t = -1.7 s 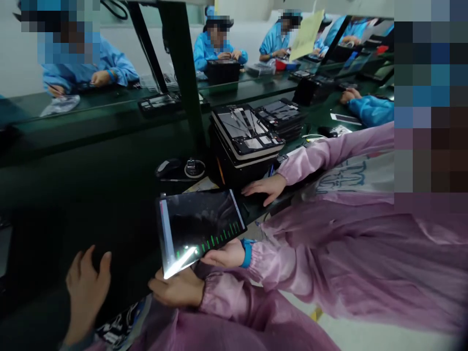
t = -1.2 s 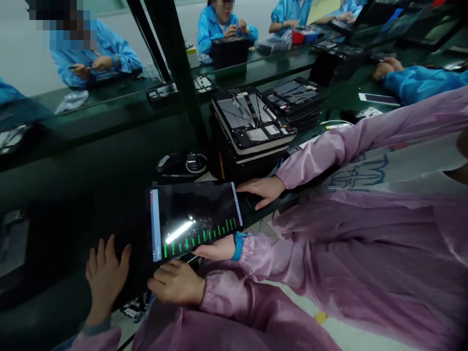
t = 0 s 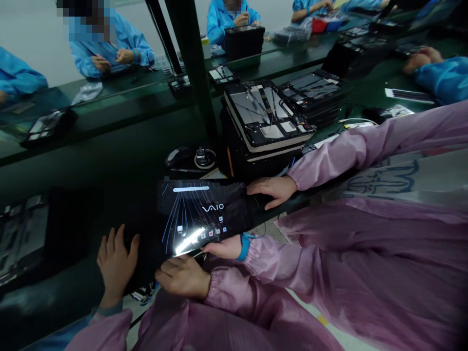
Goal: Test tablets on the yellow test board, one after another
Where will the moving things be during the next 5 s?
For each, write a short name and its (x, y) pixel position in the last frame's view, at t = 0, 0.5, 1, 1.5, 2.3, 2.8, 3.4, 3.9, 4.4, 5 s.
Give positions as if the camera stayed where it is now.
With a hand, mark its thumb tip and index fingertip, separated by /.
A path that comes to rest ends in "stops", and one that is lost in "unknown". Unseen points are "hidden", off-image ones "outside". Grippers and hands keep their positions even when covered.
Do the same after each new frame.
right hand: (159, 276)/(162, 277) (158, 274)/(160, 274) (160, 272)/(162, 275) (161, 271)/(162, 273) (160, 271)/(162, 273) (203, 246)/(191, 227) (161, 270)/(162, 270) stops

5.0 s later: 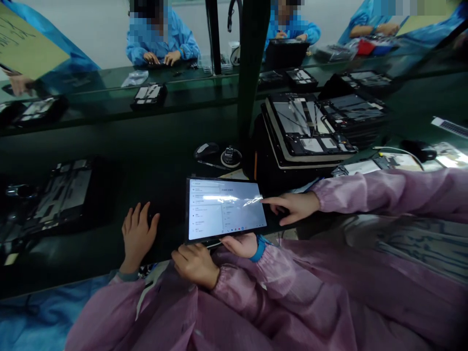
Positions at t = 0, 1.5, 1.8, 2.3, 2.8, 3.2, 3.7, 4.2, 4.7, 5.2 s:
right hand: (172, 260)/(175, 259) (230, 221)/(214, 191) (236, 236)/(214, 211) (237, 234)/(216, 210) (237, 231)/(216, 203) (239, 228)/(217, 203) (236, 212)/(219, 171) (233, 199)/(218, 172) (233, 205)/(218, 170) (231, 192)/(218, 170)

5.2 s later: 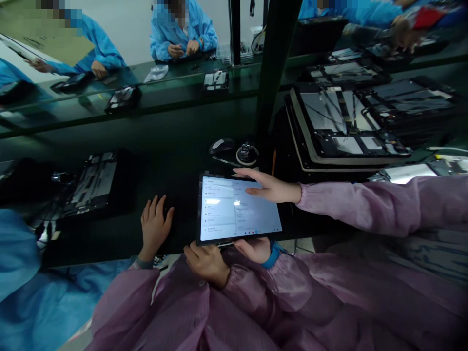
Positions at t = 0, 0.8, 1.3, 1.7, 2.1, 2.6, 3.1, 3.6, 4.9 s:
right hand: (246, 194)/(233, 169) (257, 243)/(230, 215) (252, 231)/(229, 192) (246, 204)/(233, 169) (245, 196)/(234, 168) (244, 195)/(233, 170) (252, 234)/(231, 219) (249, 216)/(235, 167) (253, 224)/(231, 175)

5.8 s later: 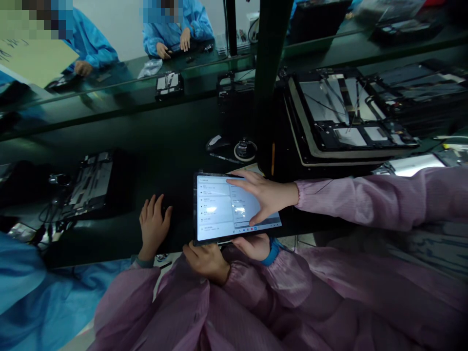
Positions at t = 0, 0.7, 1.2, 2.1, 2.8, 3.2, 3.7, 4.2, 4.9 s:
right hand: (253, 228)/(226, 180) (251, 227)/(227, 179) (247, 215)/(227, 176) (249, 228)/(227, 193) (243, 204)/(229, 168) (246, 210)/(228, 171) (247, 215)/(227, 172) (199, 251)/(186, 233) unknown

